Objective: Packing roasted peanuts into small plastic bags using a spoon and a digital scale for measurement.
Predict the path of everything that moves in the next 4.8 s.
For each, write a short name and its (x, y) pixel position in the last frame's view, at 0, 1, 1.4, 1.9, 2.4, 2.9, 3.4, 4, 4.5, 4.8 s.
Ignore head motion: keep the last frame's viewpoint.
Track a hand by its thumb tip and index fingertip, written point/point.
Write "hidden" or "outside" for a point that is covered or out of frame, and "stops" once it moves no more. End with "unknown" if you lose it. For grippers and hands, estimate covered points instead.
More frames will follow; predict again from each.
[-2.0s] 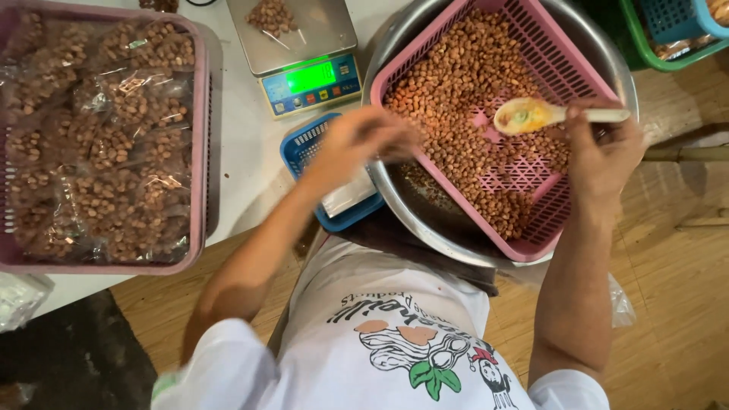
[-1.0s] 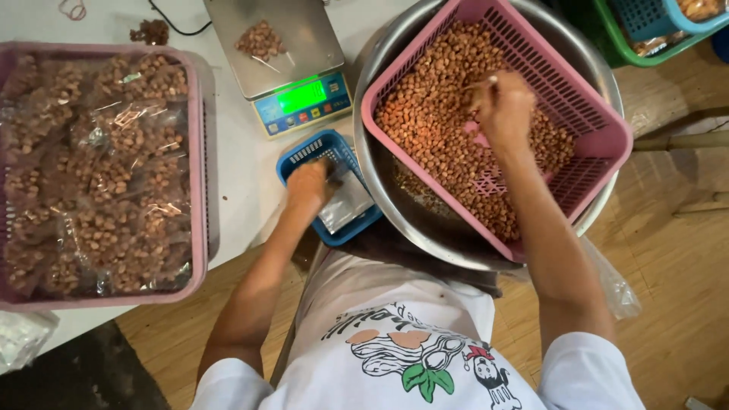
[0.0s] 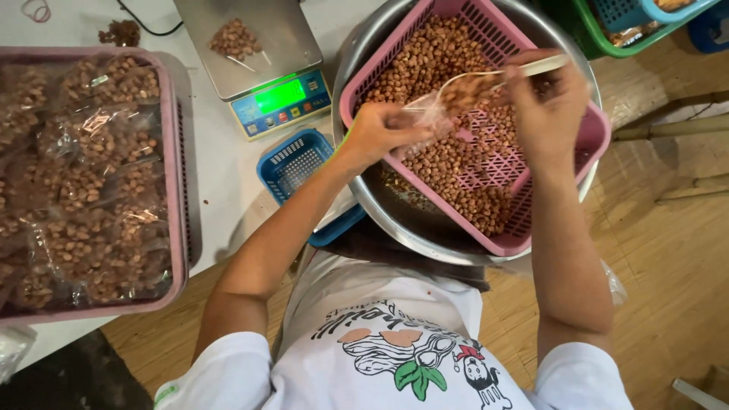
white plastic spoon: (497, 77) (517, 100) (491, 112) (505, 88) (520, 88) (523, 84) (518, 90) (472, 98) (449, 89) (473, 79)
small clear peanut bag: (235, 41) (235, 41) (233, 37) (382, 110) (432, 130) (419, 139) (406, 126) (176, 156) (354, 149) (385, 145)
small clear peanut bag: (421, 121) (342, 24) (280, 32) stops
left hand: (424, 137)/(420, 130) (355, 27)/(341, 17) (248, 60)/(232, 27) (388, 134)/(383, 80) (426, 159)/(432, 105) (407, 164)/(423, 116) (403, 131)/(404, 117) (186, 157)/(159, 122) (364, 169)/(366, 124) (388, 166)/(386, 113)
right hand: (504, 71)/(509, 65) (535, 90)/(540, 85) (505, 103)/(506, 98) (519, 79)/(529, 76) (537, 75)/(548, 74) (542, 72)/(548, 71) (534, 76)/(541, 73) (484, 87)/(481, 86) (462, 81)/(463, 75) (487, 67)/(491, 64)

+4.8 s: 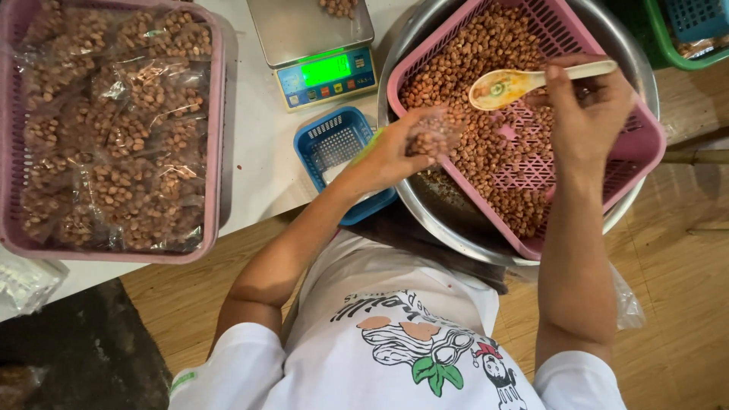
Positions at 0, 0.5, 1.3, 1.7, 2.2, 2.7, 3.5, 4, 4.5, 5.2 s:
white plastic spoon: (533, 80) (539, 87) (556, 64) (486, 104) (517, 98) (523, 92) (530, 124) (526, 122) (543, 102) (490, 112)
small clear peanut bag: (433, 137) (376, 136) hidden hidden hidden hidden hidden hidden hidden hidden
small clear peanut bag: (337, 7) (337, 7) (337, 7) (337, 7) (337, 7) (337, 7) (337, 7) (271, 14) hidden hidden
small clear peanut bag: hidden hidden (352, 173) (342, 146) (410, 120) (487, 122) hidden hidden hidden outside
left hand: (429, 159)/(436, 103) (356, 121)/(352, 76) (348, 166)/(337, 142) (330, 139)/(333, 145) (398, 127)/(397, 128) (479, 138)/(495, 116) outside outside (180, 30)/outside (349, 142)/(334, 150)
right hand: (550, 69)/(556, 67) (554, 78)/(559, 77) (563, 64)/(571, 63) (489, 99)/(488, 93) (535, 86)/(533, 83) (538, 94)/(535, 89) (547, 122)/(546, 113) (542, 119)/(547, 107) (552, 84)/(570, 93) (493, 107)/(494, 101)

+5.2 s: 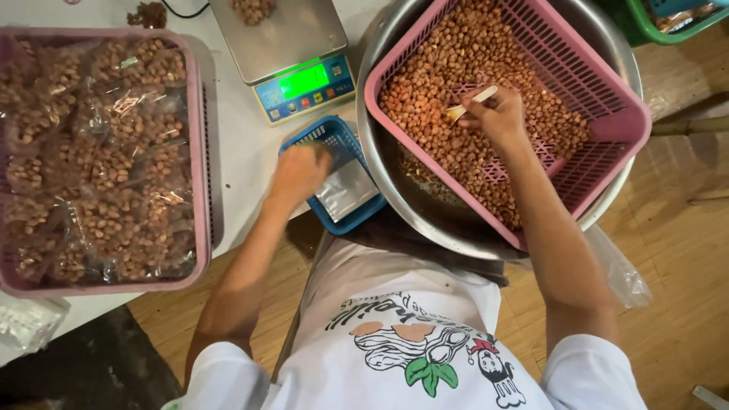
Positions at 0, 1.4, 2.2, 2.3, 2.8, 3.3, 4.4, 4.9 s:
white plastic spoon: (465, 107) (474, 105) (524, 60) (503, 68) (544, 60) (511, 105) (560, 82) (559, 87)
small clear peanut bag: (252, 10) (252, 10) (252, 10) (252, 10) (252, 10) (252, 10) (458, 120) (474, 115)
small clear peanut bag: (336, 173) (398, 112) (439, 109) (445, 108) (453, 111) hidden (301, 22) (301, 22)
left hand: (330, 153)/(318, 163) (374, 120)/(379, 111) (446, 120)/(441, 112) (449, 120)/(449, 102) (462, 130)/(469, 103) unknown
right hand: (467, 102)/(467, 96) (472, 106)/(468, 101) (535, 48)/(540, 42) (517, 62)/(518, 53) (563, 47)/(569, 44) (525, 98)/(525, 92) (576, 75)/(580, 70) (579, 77)/(585, 73)

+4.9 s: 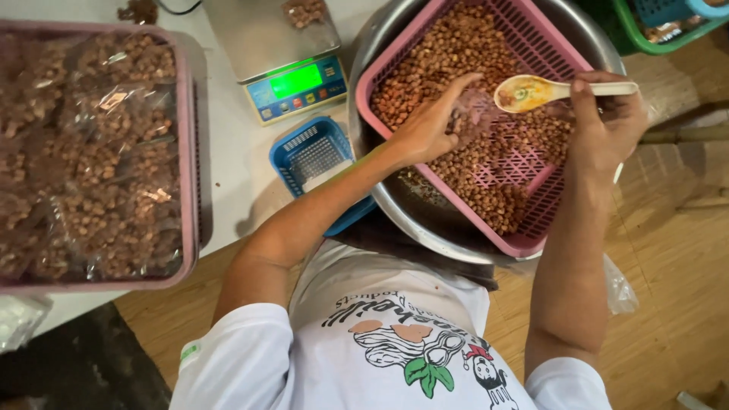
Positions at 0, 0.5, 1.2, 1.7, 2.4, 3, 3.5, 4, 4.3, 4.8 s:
white plastic spoon: (558, 90) (540, 84) (511, 145) (515, 98) (454, 107) (518, 78) (517, 76) (555, 76) (528, 102) (475, 107)
small clear peanut bag: (473, 116) (452, 113) outside hidden hidden hidden hidden hidden hidden hidden
small clear peanut bag: hidden hidden hidden (319, 184) (289, 104) (433, 116) (460, 123) (467, 122) (356, 19) (239, 18)
left hand: (459, 137)/(477, 73) (437, 142)/(455, 76) (31, 184)/(5, 174) (313, 173)/(296, 159) (286, 126)/(278, 127) (437, 130)/(435, 118) (446, 133)/(466, 112) (474, 127)/(477, 119) (392, 29)/(390, 29) (305, 26)/(302, 15)
right hand: (578, 81)/(583, 77) (562, 73)/(567, 69) (530, 138)/(533, 131) (529, 84)/(530, 85) (450, 106)/(450, 100) (531, 61)/(537, 57) (528, 63)/(533, 59) (570, 66)/(574, 61) (544, 93)/(551, 91) (490, 102)/(492, 95)

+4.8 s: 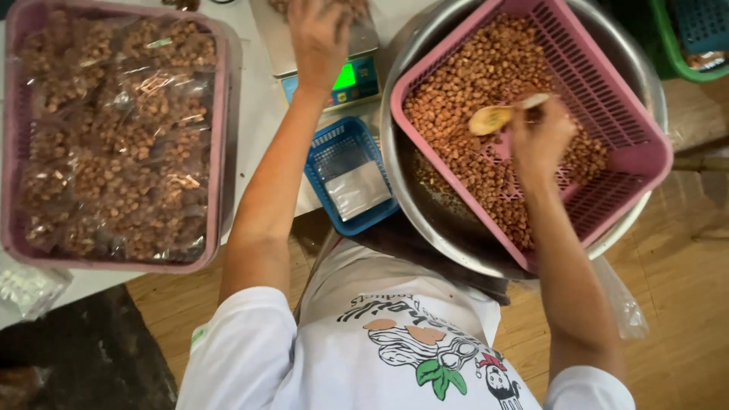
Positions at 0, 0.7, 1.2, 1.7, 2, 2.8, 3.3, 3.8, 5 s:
white plastic spoon: (506, 113) (515, 101) (559, 91) (528, 124) (548, 71) (485, 115) (529, 98) (606, 90) (522, 138)
small clear peanut bag: (354, 8) (437, 103) (442, 130) hidden hidden hidden hidden hidden hidden
small clear peanut bag: hidden hidden hidden hidden (348, 180) (403, 118) (478, 126) (499, 122) (354, 13)
left hand: (347, 19)/(345, 8) (434, 136)/(444, 88) (432, 131)/(439, 118) (102, 118)/(36, 124) (349, 176)/(331, 148) (404, 132)/(399, 130) (484, 139)/(491, 121) (502, 134)/(507, 114) (188, 82)/(173, 61)
right hand: (522, 109)/(525, 102) (531, 93)/(534, 90) (580, 81)/(587, 78) (545, 116)/(549, 109) (560, 70)/(567, 61) (500, 110)/(501, 105) (550, 97)/(543, 91) (622, 85)/(629, 82) (541, 131)/(542, 120)

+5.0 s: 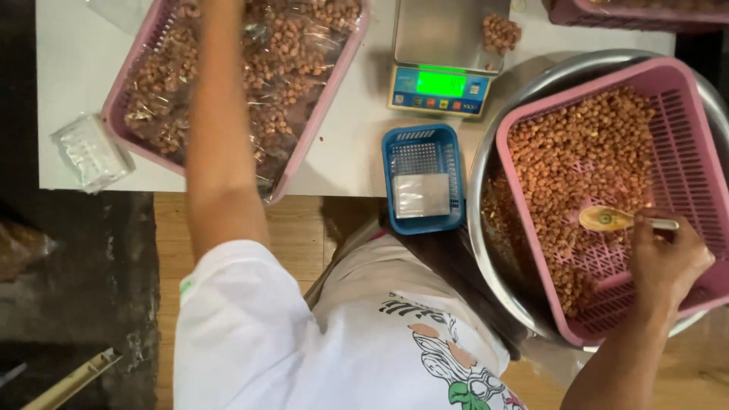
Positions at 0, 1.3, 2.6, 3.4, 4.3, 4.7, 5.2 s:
white plastic spoon: (624, 220) (667, 194) (636, 215) (639, 202) (579, 182) (666, 180) (700, 193)
small clear peanut bag: hidden (576, 187) (469, 17) hidden (484, 18) stops
small clear peanut bag: hidden hidden hidden hidden (521, 164) (575, 186) (609, 202)
left hand: (338, 45)/(336, 21) (555, 194)/(549, 193) (505, 57)/(531, 34) (354, 90)/(347, 56) (507, 159)/(505, 156) (575, 194)/(578, 175) (593, 210)/(621, 191)
right hand: (648, 222)/(655, 212) (694, 189)/(701, 186) (652, 222)/(660, 213) (668, 201)/(669, 209) (601, 178)/(603, 176) (687, 179)/(694, 175) (721, 191)/(716, 191)

